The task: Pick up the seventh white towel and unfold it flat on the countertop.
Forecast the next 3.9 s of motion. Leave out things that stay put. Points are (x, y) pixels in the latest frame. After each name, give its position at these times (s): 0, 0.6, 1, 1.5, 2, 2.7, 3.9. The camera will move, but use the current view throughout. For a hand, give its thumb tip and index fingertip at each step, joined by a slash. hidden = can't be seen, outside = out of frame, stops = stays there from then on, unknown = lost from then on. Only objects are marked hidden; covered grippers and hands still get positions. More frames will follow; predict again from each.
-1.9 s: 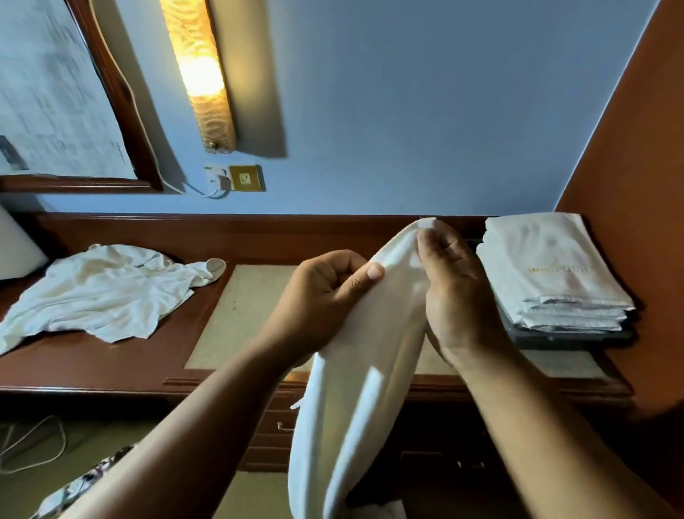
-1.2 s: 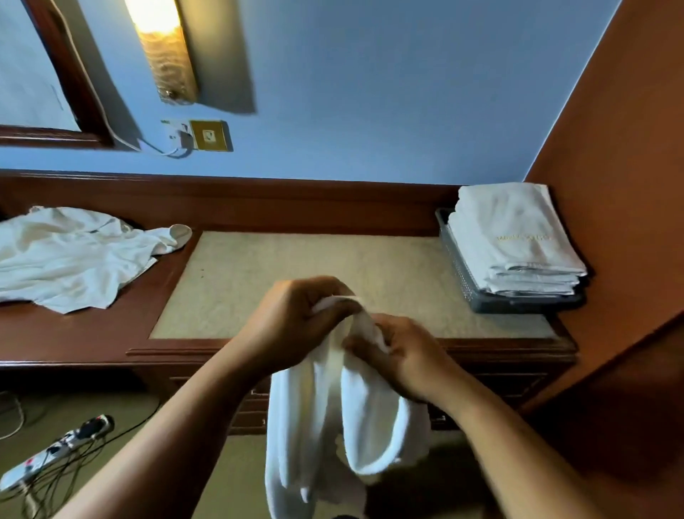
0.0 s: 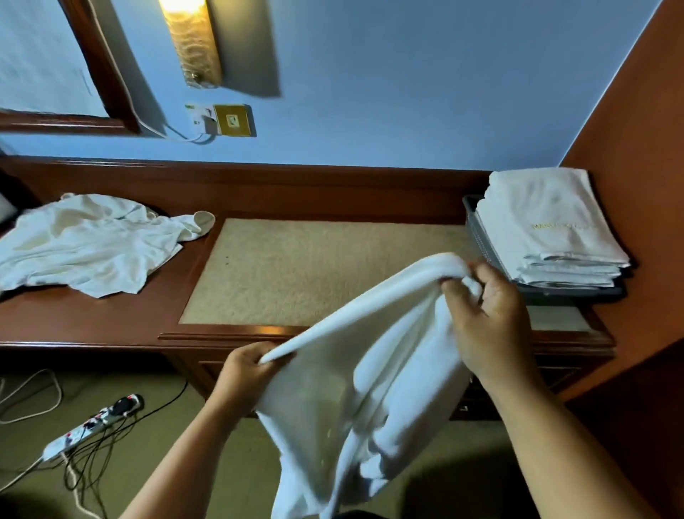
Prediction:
white hotel towel: (358, 380) (368, 374) (350, 356) (370, 370) (357, 350) (370, 360) (367, 378)
left hand: (302, 354)/(293, 360) (326, 369)/(299, 378) (350, 269)/(349, 284) (316, 252)/(331, 264) (357, 257)/(364, 268) (370, 261)/(384, 249) (376, 216)/(389, 206)
right hand: (438, 278)/(434, 274) (447, 273)/(435, 267) (352, 333)/(358, 273) (435, 269)/(429, 270) (404, 273)/(390, 259) (396, 252)/(394, 243) (405, 260)/(425, 263)

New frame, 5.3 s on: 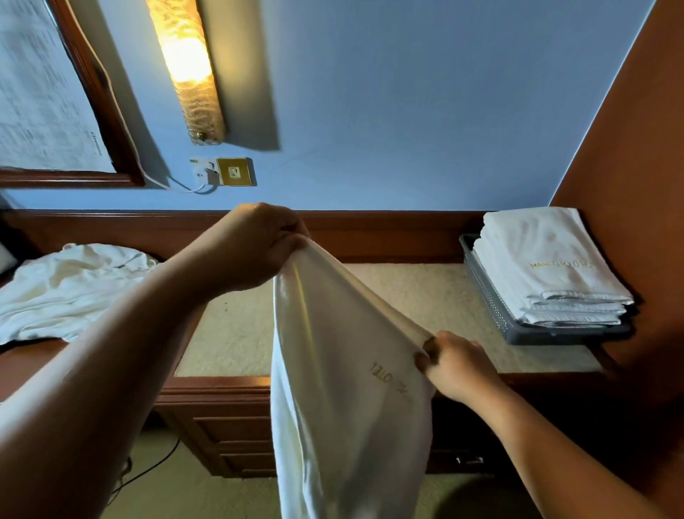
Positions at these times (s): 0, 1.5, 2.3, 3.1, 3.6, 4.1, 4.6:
white hotel towel: (347, 401) (404, 329) (363, 340) (366, 409) (378, 409) (412, 426) (400, 446)
left hand: (303, 233)/(310, 246) (405, 258)/(399, 260) (319, 275)/(309, 296) (370, 330)/(345, 337) (283, 376)/(273, 374) (319, 412)/(316, 405) (382, 401)/(379, 386)
right hand: (414, 351)/(425, 356) (436, 224)/(423, 237) (424, 241)/(412, 236) (369, 366)/(361, 289) (440, 311)/(459, 322) (428, 345)/(436, 354) (414, 338)/(424, 348)

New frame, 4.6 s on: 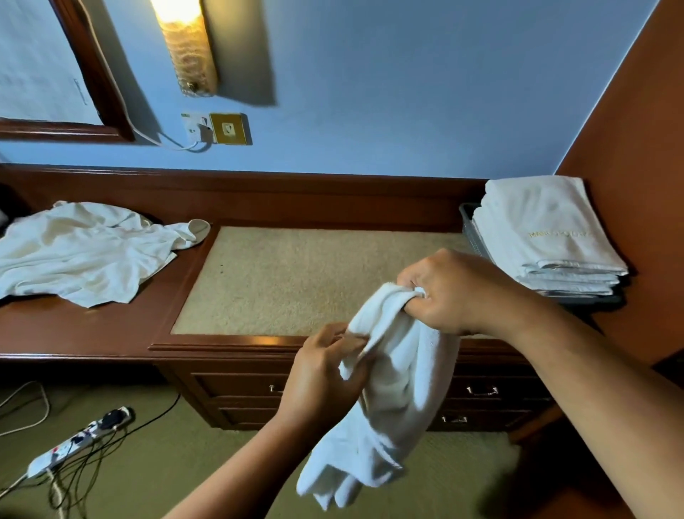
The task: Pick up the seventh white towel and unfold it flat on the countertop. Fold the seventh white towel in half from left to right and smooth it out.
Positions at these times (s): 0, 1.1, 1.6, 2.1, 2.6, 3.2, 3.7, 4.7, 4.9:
white hotel towel: (387, 396) (349, 372) (317, 377) (334, 360) (351, 279) (347, 296) (337, 267) (318, 264) (319, 268)
left hand: (371, 355)/(370, 341) (257, 340)/(244, 337) (165, 364)/(156, 358) (215, 311)/(217, 308) (261, 204)/(264, 202) (254, 275)/(254, 276) (253, 246)/(254, 251) (237, 294)/(242, 295) (244, 302)/(241, 303)
right hand: (406, 294)/(415, 304) (432, 311)/(433, 298) (445, 310)/(450, 313) (459, 309)/(458, 319) (424, 219)/(445, 226) (329, 265)/(329, 256) (275, 275)/(283, 258) (257, 265)/(257, 269) (262, 311)/(260, 315)

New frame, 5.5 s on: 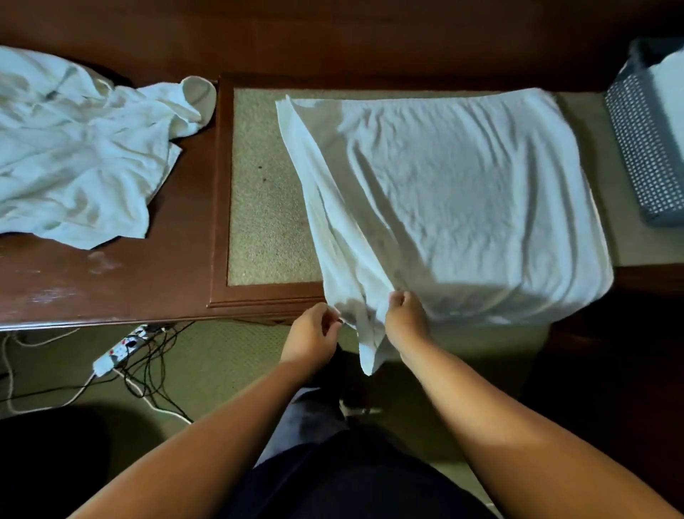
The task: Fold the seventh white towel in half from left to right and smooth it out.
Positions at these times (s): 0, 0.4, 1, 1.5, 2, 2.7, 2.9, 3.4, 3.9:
white hotel towel: (449, 209) (449, 226) (446, 227) (440, 219) (438, 218) (430, 200) (427, 193) (406, 160) (372, 201)
left hand: (337, 324)/(337, 320) (346, 326)/(369, 295) (263, 345)/(260, 345) (305, 321)/(302, 329) (303, 320)/(292, 322) (281, 317)/(277, 326) (269, 316)/(269, 312) (292, 242)/(279, 241) (270, 236)/(264, 242)
right hand: (394, 291)/(388, 303) (407, 290)/(405, 299) (328, 335)/(320, 333) (355, 310)/(343, 308) (335, 310)/(324, 308) (296, 271)/(273, 272) (292, 266)/(268, 267) (296, 200)/(282, 201) (283, 180)/(280, 185)

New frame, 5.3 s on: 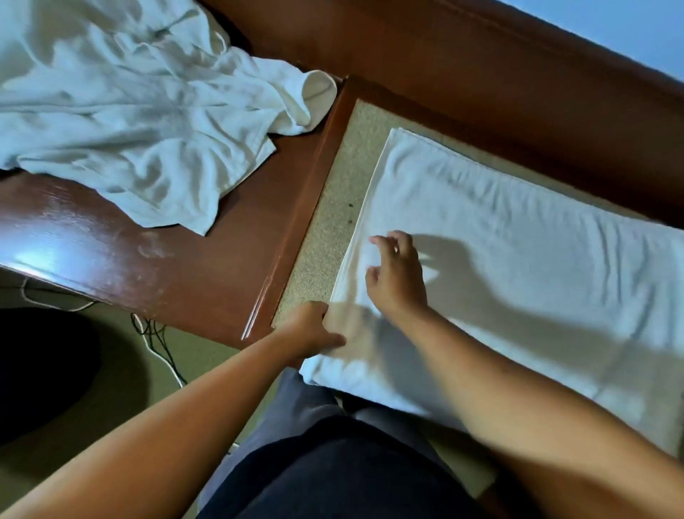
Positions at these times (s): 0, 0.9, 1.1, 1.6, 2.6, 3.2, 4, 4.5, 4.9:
white hotel towel: (508, 294) (509, 321) (516, 327) (526, 344) (577, 393) (574, 373) (601, 384) (592, 350) (574, 338)
left hand: (343, 336)/(331, 325) (303, 390)/(295, 389) (301, 389)/(294, 390) (325, 402)/(317, 403) outside/(471, 503) (432, 452)/(427, 451) (415, 463)/(402, 438) (462, 356)/(446, 349) (508, 249)/(494, 251)
right hand: (376, 275)/(374, 246) (346, 349)/(309, 334) (350, 370)/(312, 341) (355, 386)/(312, 355) (575, 480)/(560, 451) (501, 449)/(502, 438) (524, 476)/(534, 461) (530, 357)/(552, 353) (569, 244)/(563, 252)

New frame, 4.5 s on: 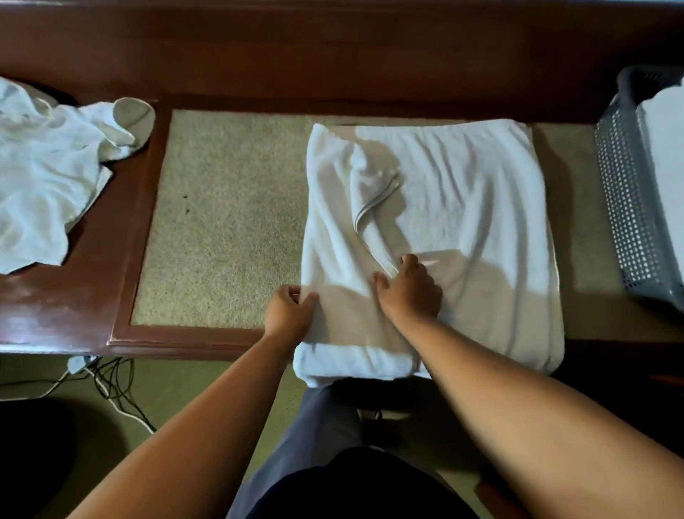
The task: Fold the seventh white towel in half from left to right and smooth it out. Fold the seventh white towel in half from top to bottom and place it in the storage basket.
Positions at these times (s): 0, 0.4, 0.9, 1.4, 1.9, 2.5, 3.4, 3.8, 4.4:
white hotel towel: (427, 246) (420, 244) (414, 232) (421, 243) (426, 253) (436, 260) (443, 262) (477, 244) (469, 240)
left hand: (313, 293)/(302, 294) (334, 186)/(328, 194) (316, 142)/(309, 152) (363, 296)/(365, 261) (396, 317)/(389, 278) (409, 349)/(408, 306) (511, 361)/(532, 339) (555, 342)/(580, 337) (532, 336)/(562, 328)
right hand: (379, 273)/(404, 264) (384, 163)/(397, 175) (403, 141)/(411, 143) (443, 276)/(446, 255) (530, 333)/(567, 321) (535, 340)/(538, 334) (556, 377)/(555, 377) (557, 413)/(558, 424) (573, 378)/(566, 384)

